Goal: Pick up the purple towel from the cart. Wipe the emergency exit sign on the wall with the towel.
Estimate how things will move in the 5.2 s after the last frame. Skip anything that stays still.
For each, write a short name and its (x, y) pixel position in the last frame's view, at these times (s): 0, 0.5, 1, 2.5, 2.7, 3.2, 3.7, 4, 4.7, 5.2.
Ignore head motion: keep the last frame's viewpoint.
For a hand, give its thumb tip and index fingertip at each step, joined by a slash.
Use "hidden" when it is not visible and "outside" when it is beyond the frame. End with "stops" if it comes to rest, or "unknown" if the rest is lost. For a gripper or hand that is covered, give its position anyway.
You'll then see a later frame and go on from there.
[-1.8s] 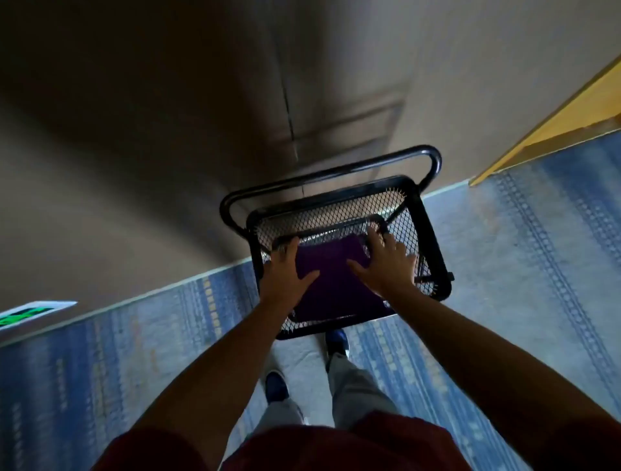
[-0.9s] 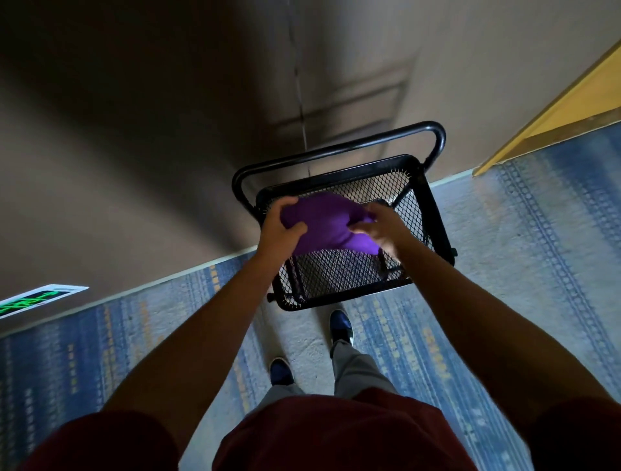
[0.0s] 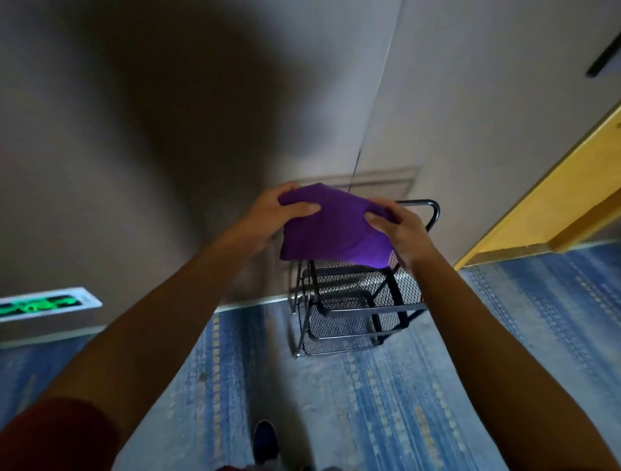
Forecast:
purple towel: (336, 228) (249, 272) outside outside outside outside outside outside (66, 303) (29, 301)
left hand: (314, 214)/(313, 200) (235, 267)/(222, 244) outside outside outside outside outside outside outside outside
right hand: (367, 220)/(367, 204) (292, 260)/(296, 269) outside outside outside outside outside outside (59, 307)/(74, 299) (12, 301)/(33, 296)

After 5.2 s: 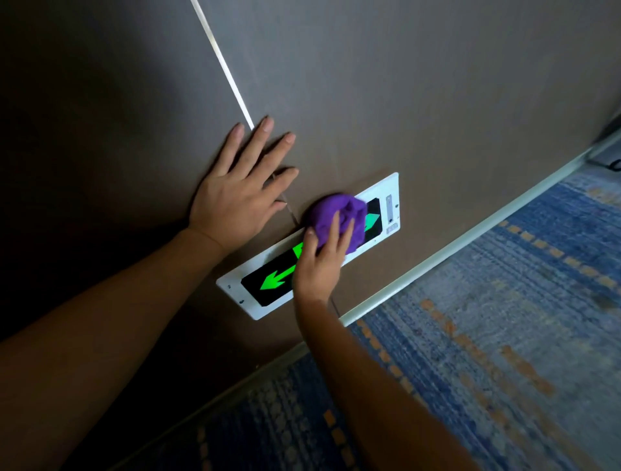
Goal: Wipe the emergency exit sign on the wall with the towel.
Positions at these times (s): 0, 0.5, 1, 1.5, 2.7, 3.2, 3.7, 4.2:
purple towel: (337, 220) (392, 181) (336, 213) (360, 195) (326, 225) (296, 238) (246, 298) (252, 309)
left hand: (283, 193)/(288, 161) (284, 194)/(290, 159) (260, 193)/(264, 134) (224, 201)/(218, 150) (199, 212)/(198, 176) (193, 210)/(198, 178) stops
right hand: (312, 230)/(335, 211) (372, 192)/(394, 172) (313, 232)/(331, 206) (339, 208)/(361, 188) (304, 234)/(329, 212) (274, 259)/(294, 232) (225, 327)/(232, 295) (233, 335)/(244, 304)

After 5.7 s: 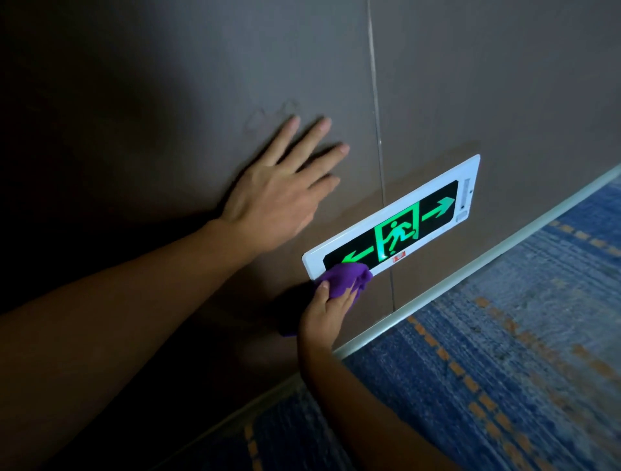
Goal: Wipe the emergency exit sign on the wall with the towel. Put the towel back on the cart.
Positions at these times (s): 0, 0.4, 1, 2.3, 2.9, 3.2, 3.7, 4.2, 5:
purple towel: (343, 282) (446, 220) (447, 185) (346, 276) (478, 160) (411, 203) (309, 311) (435, 333) hidden
left hand: (320, 194)/(336, 163) (386, 170)/(393, 135) (386, 165)/(393, 135) (387, 169)/(393, 139) (386, 166)/(387, 140) (384, 169)/(387, 136) (335, 173)/(372, 142) (388, 291)/(391, 278) unknown
right hand: (329, 283)/(355, 277) (436, 218)/(452, 220) (421, 191)/(445, 173) (313, 291)/(346, 264) (456, 171)/(483, 152) (384, 222)/(408, 196) (324, 317)/(308, 287) (473, 319)/(426, 270) unknown

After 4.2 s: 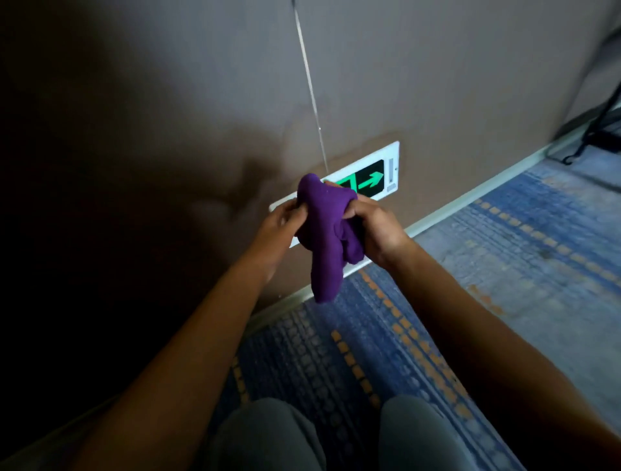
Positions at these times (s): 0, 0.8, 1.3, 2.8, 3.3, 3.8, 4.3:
purple towel: (329, 231) hidden hidden hidden outside outside outside

